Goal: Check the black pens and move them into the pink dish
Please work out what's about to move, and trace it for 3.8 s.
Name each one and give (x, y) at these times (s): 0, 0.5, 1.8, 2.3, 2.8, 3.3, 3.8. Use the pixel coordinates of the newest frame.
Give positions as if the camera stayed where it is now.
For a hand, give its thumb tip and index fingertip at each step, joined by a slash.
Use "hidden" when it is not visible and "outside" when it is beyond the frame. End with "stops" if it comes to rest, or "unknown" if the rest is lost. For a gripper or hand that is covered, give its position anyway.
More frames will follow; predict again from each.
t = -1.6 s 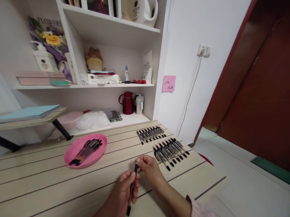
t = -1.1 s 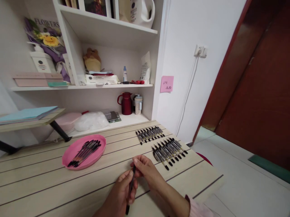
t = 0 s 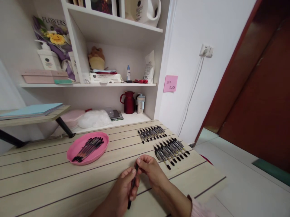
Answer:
black gel pen: (133, 183) (134, 185) (134, 184) (134, 183) (134, 183) (135, 182) (153, 163)
left hand: (137, 168)/(139, 174) (136, 169)/(140, 173) (137, 170)/(141, 174) (136, 170)/(141, 174) (136, 170)/(141, 174) (136, 170)/(138, 171) (134, 169)/(137, 164)
right hand: (137, 160)/(139, 166) (147, 150)/(145, 152) (164, 164)/(165, 166) (163, 164)/(166, 165) (165, 164)/(165, 165) (160, 169)/(160, 173) (159, 172)/(159, 177)

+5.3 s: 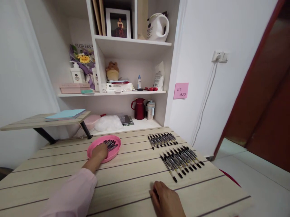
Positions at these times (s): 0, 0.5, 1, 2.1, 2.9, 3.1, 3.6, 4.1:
black gel pen: hidden (151, 171) (150, 174) (144, 187) (142, 182) stops
clear and black pen cap: hidden (157, 161) (157, 167) (166, 161) (149, 141) (148, 141) (147, 143) (148, 141)
right hand: (155, 192)/(155, 195) (155, 166)/(155, 172) (154, 170)/(153, 174) (164, 162)/(165, 160) (152, 144)/(151, 143) stops

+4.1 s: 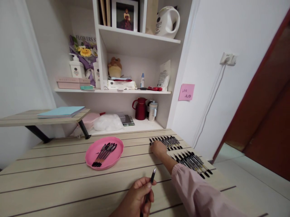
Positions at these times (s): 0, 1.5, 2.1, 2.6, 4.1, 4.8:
black gel pen: (148, 193) (143, 187) (143, 187) (142, 186) (142, 187) (136, 173)
left hand: (152, 183)/(155, 184) (146, 172)/(146, 177) (146, 173)/(147, 177) (145, 173)/(146, 178) (143, 174)/(148, 178) (136, 169)/(135, 167)
right hand: (154, 147)/(154, 146) (144, 160)/(145, 167) (146, 160)/(145, 165) (146, 160)/(144, 164) (157, 151)/(157, 150) (144, 187)/(141, 183)

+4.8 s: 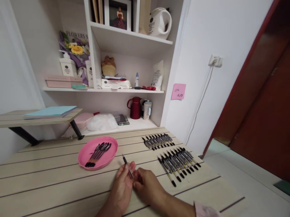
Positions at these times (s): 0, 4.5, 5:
black gel pen: (129, 171) (144, 144) (144, 144)
left hand: (129, 167)/(128, 165) (102, 157)/(100, 154) (112, 149)/(110, 151)

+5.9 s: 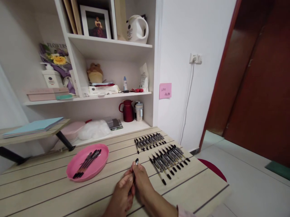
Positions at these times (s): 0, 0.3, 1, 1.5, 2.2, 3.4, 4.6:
black gel pen: (134, 180) (136, 186) (133, 189) (133, 190) stops
clear and black pen cap: (136, 163) (146, 154) (151, 152) (150, 162) (151, 164) hidden (152, 168)
left hand: (135, 176)/(135, 172) (139, 184)/(141, 176) (135, 182)/(137, 176) (135, 182)/(137, 177) (135, 183)/(138, 178) (136, 182)/(137, 182) (135, 183)/(139, 181)
right hand: (133, 160)/(130, 171) (145, 150)/(141, 157) (150, 155)/(150, 155) (154, 170)/(153, 169) (153, 168)/(155, 170) (139, 167)/(137, 170) (162, 181)/(159, 185)

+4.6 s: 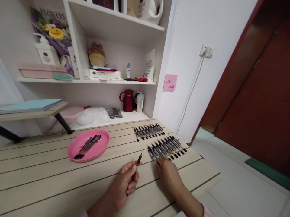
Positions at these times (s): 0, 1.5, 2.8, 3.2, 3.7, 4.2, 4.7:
black gel pen: (134, 173) (150, 163) (152, 161) stops
black gel pen: hidden hidden hidden hidden (83, 140) (122, 174) (120, 170)
clear and black pen cap: hidden hidden hidden hidden (88, 131) (125, 155) (127, 151)
left hand: (137, 166)/(140, 164) (134, 164)/(136, 158) (114, 145)/(115, 142) (90, 151)/(91, 150) (90, 144)/(89, 143) (129, 159)/(127, 166) (127, 160)/(127, 162)
right hand: (160, 166)/(157, 170) (160, 170)/(157, 172) (150, 184)/(149, 187) (150, 184)/(149, 188) (149, 186)/(149, 191) (124, 144)/(123, 149) (129, 143)/(126, 144)

